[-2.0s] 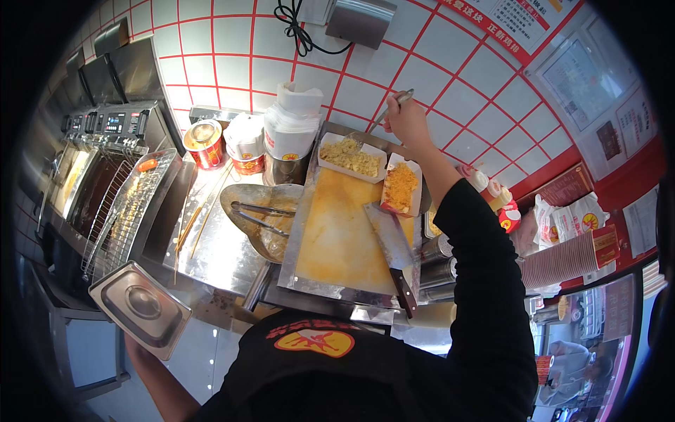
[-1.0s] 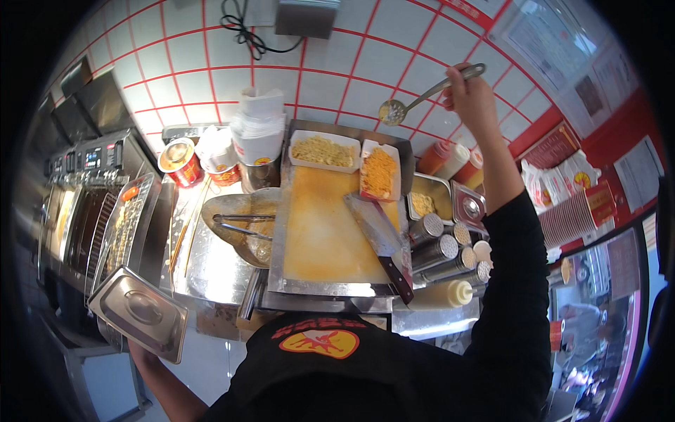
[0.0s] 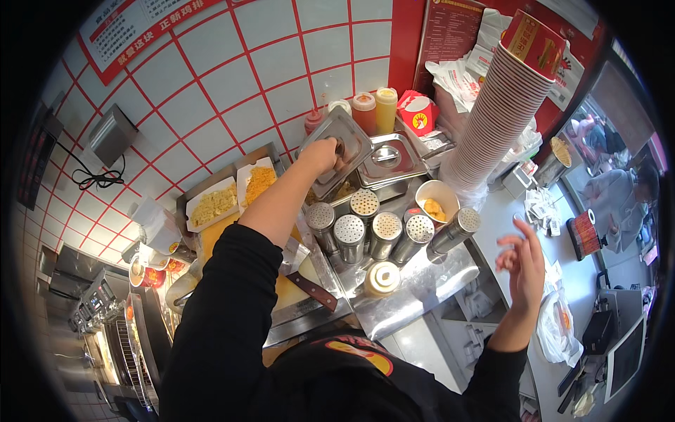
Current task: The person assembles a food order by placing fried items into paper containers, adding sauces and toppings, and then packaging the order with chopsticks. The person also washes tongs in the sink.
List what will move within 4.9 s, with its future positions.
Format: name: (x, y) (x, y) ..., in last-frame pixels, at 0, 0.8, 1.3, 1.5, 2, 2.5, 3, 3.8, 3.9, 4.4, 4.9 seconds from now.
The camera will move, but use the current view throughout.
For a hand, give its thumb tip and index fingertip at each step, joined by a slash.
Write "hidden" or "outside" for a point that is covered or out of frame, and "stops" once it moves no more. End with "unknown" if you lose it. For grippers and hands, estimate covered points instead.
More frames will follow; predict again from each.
steel pan lid: (337, 151) (325, 176) stops
red and yellow paper sleeve: hidden hidden hidden hidden hidden (255, 354) (232, 361) (206, 336) (205, 328) (200, 352) (191, 337)
left hand: (334, 155)/(333, 150) (277, 279)/(265, 279) (184, 398)/(187, 390) (175, 393)/(178, 386) (177, 386)/(181, 380) (232, 368)/(227, 355) (225, 363)/(230, 352) (208, 351)/(204, 328) (204, 340)/(203, 326) (207, 366)/(202, 311) (209, 352)/(171, 323)
right hand: (525, 240)/(517, 220) (324, 352)/(309, 347) (289, 287)/(290, 276) (297, 280)/(300, 270) (306, 281)/(308, 271) (293, 358)/(283, 353) (238, 368)/(239, 353) (204, 354)/(208, 345) (202, 344)/(204, 330) (191, 339)/(191, 331) (223, 211)/(225, 210)

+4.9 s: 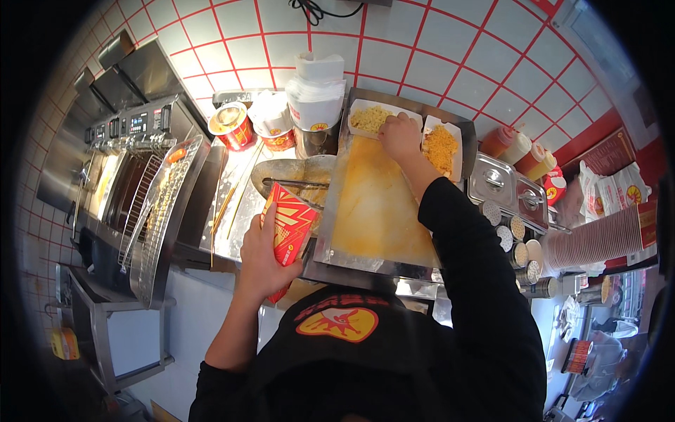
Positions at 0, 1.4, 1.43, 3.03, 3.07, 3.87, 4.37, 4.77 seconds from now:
paper tray of food with pale yellow topping: (378, 120) (353, 199) (354, 200) hidden hidden hidden hidden hidden
red and yellow paper sleeve: (287, 234) (305, 210) (305, 210) (444, 277) (453, 290) (486, 311) stops
left hand: (295, 262)/(271, 203) (307, 238)/(307, 181) (304, 236)/(300, 179) (372, 235)/(372, 212) (385, 252)/(386, 227) (354, 294)/(362, 285) (330, 298)/(339, 291) (306, 298)/(313, 290)
right hand: (384, 135)/(385, 134) (368, 221)/(338, 178) (372, 220)/(343, 174) (504, 289)/(476, 250) (502, 311)/(482, 267) (499, 320)/(497, 321) (403, 300)/(405, 293) (387, 250)/(391, 240)

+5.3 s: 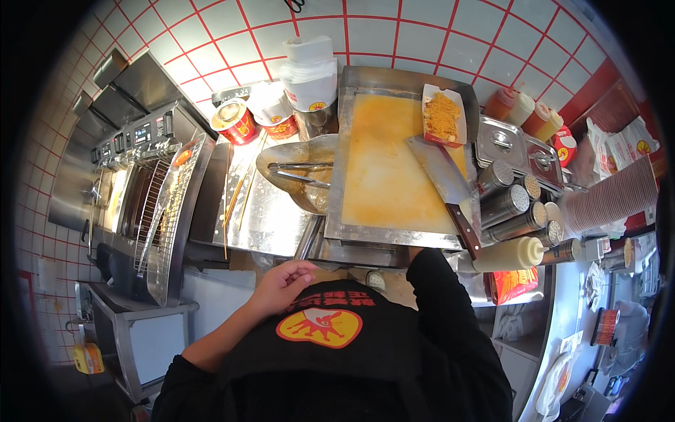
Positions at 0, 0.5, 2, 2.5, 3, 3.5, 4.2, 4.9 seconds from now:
paper tray of food with orange topping: (443, 116) (443, 116) (443, 116) (443, 116) (443, 116) (443, 117) (360, 140) (361, 162)
red and yellow paper sleeve: hidden hidden (365, 208) (370, 211) (337, 240) (297, 201) (315, 188) (312, 177)
left hand: (308, 278)/(315, 269) (301, 280)/(307, 271) (338, 229)/(365, 205) (344, 237)/(353, 205) (339, 259)/(337, 172) (305, 227)/(282, 165) (323, 216)/(316, 164) (320, 207)/(322, 151)
right hand: (405, 225)/(407, 216) (407, 222)/(408, 213) (396, 228)/(395, 213) (370, 231)/(373, 217) (382, 209)/(384, 192) (463, 146)/(463, 145) (380, 163)/(349, 113) (374, 184)/(341, 142)

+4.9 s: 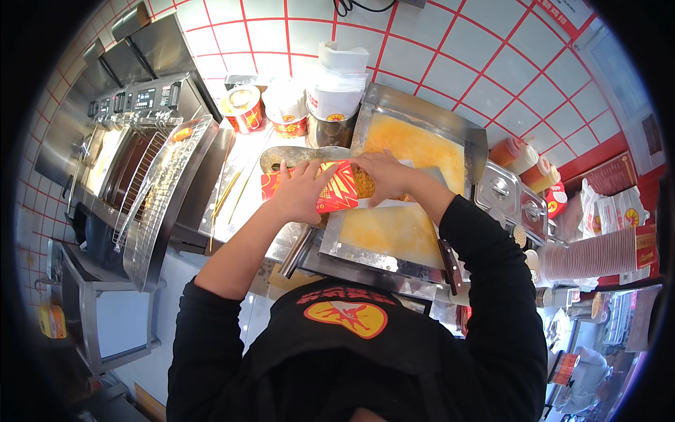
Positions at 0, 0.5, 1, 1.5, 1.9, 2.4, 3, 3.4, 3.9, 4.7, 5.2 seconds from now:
paper tray of food with orange topping: (365, 181) (381, 185) (381, 188) hidden hidden hidden hidden hidden hidden hidden hidden
red and yellow paper sleeve: (316, 188) (319, 187) (331, 190) (441, 316) (488, 334) (482, 312) (499, 344) (526, 421) (515, 416) stops
left hand: (318, 219)/(332, 164) (264, 161)/(280, 161) (264, 171)/(287, 164) (382, 269)/(394, 243) (461, 326)/(446, 309) (455, 302)/(452, 294) (488, 323)/(483, 321) (538, 391)/(527, 400) (538, 385)/(530, 384) (602, 311)/(603, 309) outside
right hand: (374, 206)/(351, 158) (397, 208)/(380, 158) (392, 167)/(380, 159) (485, 308)/(477, 282) (507, 329)/(497, 320) (500, 301)/(496, 293) (512, 345)/(506, 333) outside outside outside outside

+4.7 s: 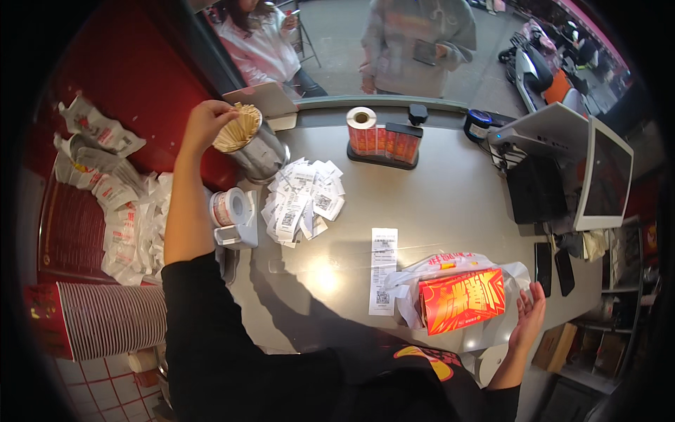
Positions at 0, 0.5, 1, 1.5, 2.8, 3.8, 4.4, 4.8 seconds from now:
pair of wooden chopsticks: hidden (552, 273) (543, 286) (527, 285) hidden hidden hidden hidden
pair of wooden chopsticks: hidden hidden hidden hidden hidden hidden (538, 268) (557, 278)
left hand: (235, 113)/(233, 109) (568, 262)/(559, 245) (459, 316)/(482, 261) (452, 314)/(476, 261) (445, 249)/(428, 191) (232, 109)/(227, 108) (553, 232)/(541, 223) (500, 307)/(514, 254)
right hand: (545, 295)/(538, 283) (555, 261)/(560, 255) (548, 281)/(563, 266) (531, 282)/(546, 270) (517, 279)/(529, 270) (573, 306)/(576, 297) (545, 249)/(546, 235) (573, 261)/(575, 254)

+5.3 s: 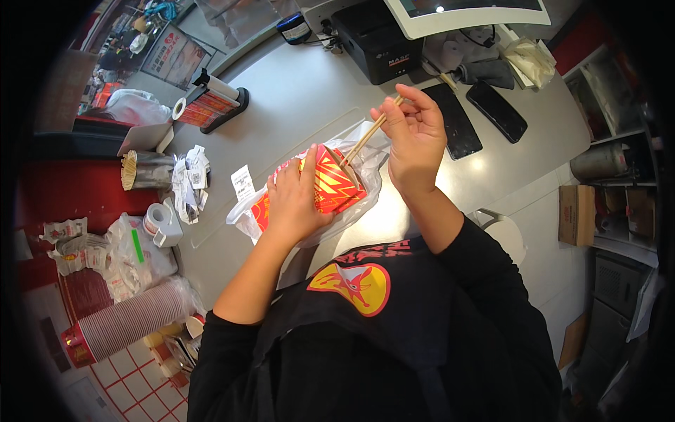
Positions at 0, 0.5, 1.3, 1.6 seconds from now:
red and yellow paper sleeve: (314, 187) (314, 185) (317, 193) (304, 198)
white plastic takeaway bag: (322, 195) (322, 195) (320, 204) (308, 210)
pair of wooden chopsticks: (371, 132) (361, 152) hidden hidden
left hand: (330, 213)/(312, 146) (333, 210)/(313, 145) (253, 229)/(252, 222) (228, 227)/(237, 210)
right hand: (389, 103)/(400, 85) (382, 129)/(385, 127) (385, 145)/(391, 141) (385, 105)/(370, 110)

